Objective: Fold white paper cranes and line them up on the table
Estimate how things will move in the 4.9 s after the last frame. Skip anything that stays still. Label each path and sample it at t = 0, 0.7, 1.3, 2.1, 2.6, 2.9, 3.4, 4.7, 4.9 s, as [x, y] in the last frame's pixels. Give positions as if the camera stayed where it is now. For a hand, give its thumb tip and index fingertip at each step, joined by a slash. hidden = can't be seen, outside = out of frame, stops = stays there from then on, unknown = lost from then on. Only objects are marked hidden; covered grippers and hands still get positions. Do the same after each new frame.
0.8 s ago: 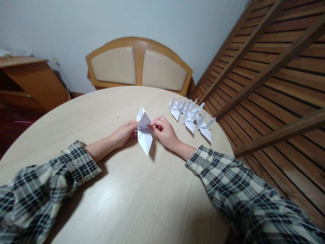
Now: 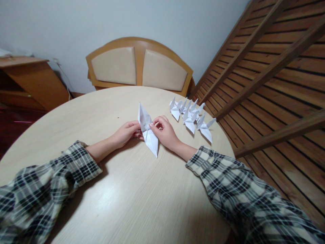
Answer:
partly folded white paper crane: [147, 130] [148, 130] [147, 130] [147, 130] [147, 130] [148, 129] [147, 129] [142, 124] [144, 128]
right hand: [150, 125]/[153, 126] [149, 125]/[154, 127] [149, 126]/[154, 121] [150, 124]/[154, 120] [147, 126]/[153, 132] [148, 125]/[155, 130] [148, 125]/[154, 131] [147, 127]/[146, 125] [145, 128]/[148, 129]

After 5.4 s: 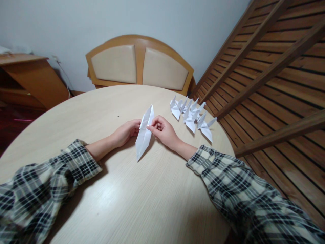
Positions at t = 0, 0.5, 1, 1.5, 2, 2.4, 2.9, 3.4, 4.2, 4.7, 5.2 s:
partly folded white paper crane: [145, 132] [145, 133] [143, 130] [142, 129] [144, 119] [145, 118] [145, 118] [145, 117] [148, 121] [147, 124] [146, 130]
left hand: [143, 128]/[147, 128] [147, 127]/[147, 129] [143, 122]/[143, 123] [143, 123]/[144, 125] [145, 125]/[147, 126] [146, 124]/[147, 125] [145, 123]/[148, 126] [149, 128]/[149, 127] [151, 132]/[151, 130] [150, 130]/[149, 137] [149, 130]/[144, 140]
right hand: [147, 127]/[152, 126] [147, 126]/[149, 125] [150, 129]/[146, 126] [150, 130]/[146, 127] [151, 128]/[149, 128] [148, 125]/[152, 128] [149, 124]/[154, 126] [148, 126]/[154, 128] [148, 124]/[152, 121] [148, 124]/[150, 132] [147, 125]/[149, 134]

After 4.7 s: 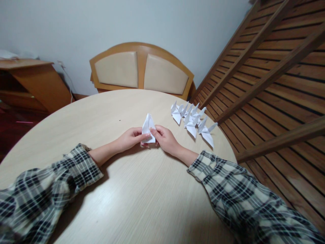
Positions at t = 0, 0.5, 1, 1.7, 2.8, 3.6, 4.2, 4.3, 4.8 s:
partly folded white paper crane: [148, 129] [147, 135] [149, 144] [151, 141] [148, 128] [148, 121] stops
left hand: [151, 136]/[150, 142] [150, 135]/[145, 146] [153, 144]/[141, 151] [152, 150]/[148, 151] [152, 137]/[151, 139] [146, 128]/[147, 129] [146, 129]/[143, 122] [146, 130]/[141, 124] [149, 134]/[149, 132]
right hand: [149, 129]/[151, 137] [149, 131]/[150, 139] [147, 133]/[151, 140] [155, 122]/[157, 137] [150, 129]/[152, 138] [150, 129]/[151, 133] [150, 132]/[151, 130] [150, 133]/[152, 131] [150, 132]/[154, 131]

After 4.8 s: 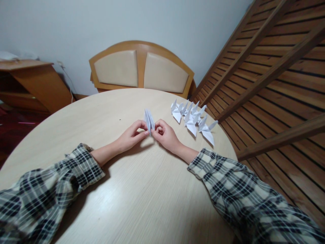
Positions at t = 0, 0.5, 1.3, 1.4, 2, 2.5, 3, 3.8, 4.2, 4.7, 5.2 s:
partly folded white paper crane: [149, 122] [149, 122] [149, 122] [150, 121] [150, 121] [149, 121] [148, 124] [148, 132] [148, 134] [148, 135] [150, 141]
left hand: [149, 133]/[149, 131] [151, 136]/[148, 131] [149, 133]/[148, 130] [148, 130]/[147, 130] [147, 129]/[147, 128] [147, 129]/[144, 126] [148, 128]/[146, 130] [148, 131]/[144, 137] [149, 133]/[147, 138] [150, 135]/[145, 145] [152, 143]/[141, 149]
right hand: [150, 131]/[154, 130] [146, 133]/[152, 133] [151, 129]/[153, 128] [151, 129]/[153, 128] [150, 129]/[150, 128] [150, 129]/[153, 127] [150, 130]/[153, 129] [148, 132]/[149, 138] [148, 132]/[148, 139] [148, 132]/[149, 140] [148, 131]/[152, 139]

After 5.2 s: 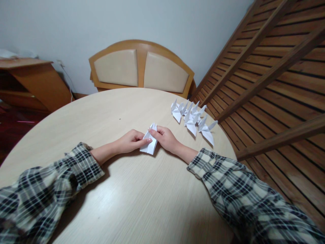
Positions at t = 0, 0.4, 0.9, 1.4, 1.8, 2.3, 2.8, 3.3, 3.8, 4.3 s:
partly folded white paper crane: [150, 140] [150, 140] [153, 134] [152, 127] [149, 121] stops
left hand: [152, 142]/[140, 148] [152, 141]/[141, 148] [152, 142]/[144, 150] [151, 135]/[145, 144] [149, 131]/[145, 139] [150, 132]/[149, 135] [150, 132]/[150, 135] [148, 129]/[149, 130] stops
right hand: [148, 130]/[151, 138] [148, 129]/[151, 136] [155, 121]/[157, 132] [150, 125]/[152, 131] [149, 126]/[153, 136] [150, 127]/[153, 136] [150, 128]/[151, 136] [151, 129]/[152, 115] [152, 130]/[151, 114] [151, 130]/[149, 120]

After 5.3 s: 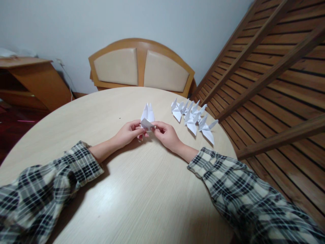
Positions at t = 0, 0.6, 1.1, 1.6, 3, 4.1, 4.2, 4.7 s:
partly folded white paper crane: [147, 119] [148, 124] [149, 126] [148, 126] [149, 127] [149, 127] [149, 126] [147, 124]
right hand: [153, 130]/[146, 127] [153, 130]/[147, 129] [152, 130]/[149, 131] [152, 131]/[149, 133] [150, 127]/[154, 134] [151, 126]/[156, 133] [152, 125]/[155, 131] [151, 126]/[150, 125]

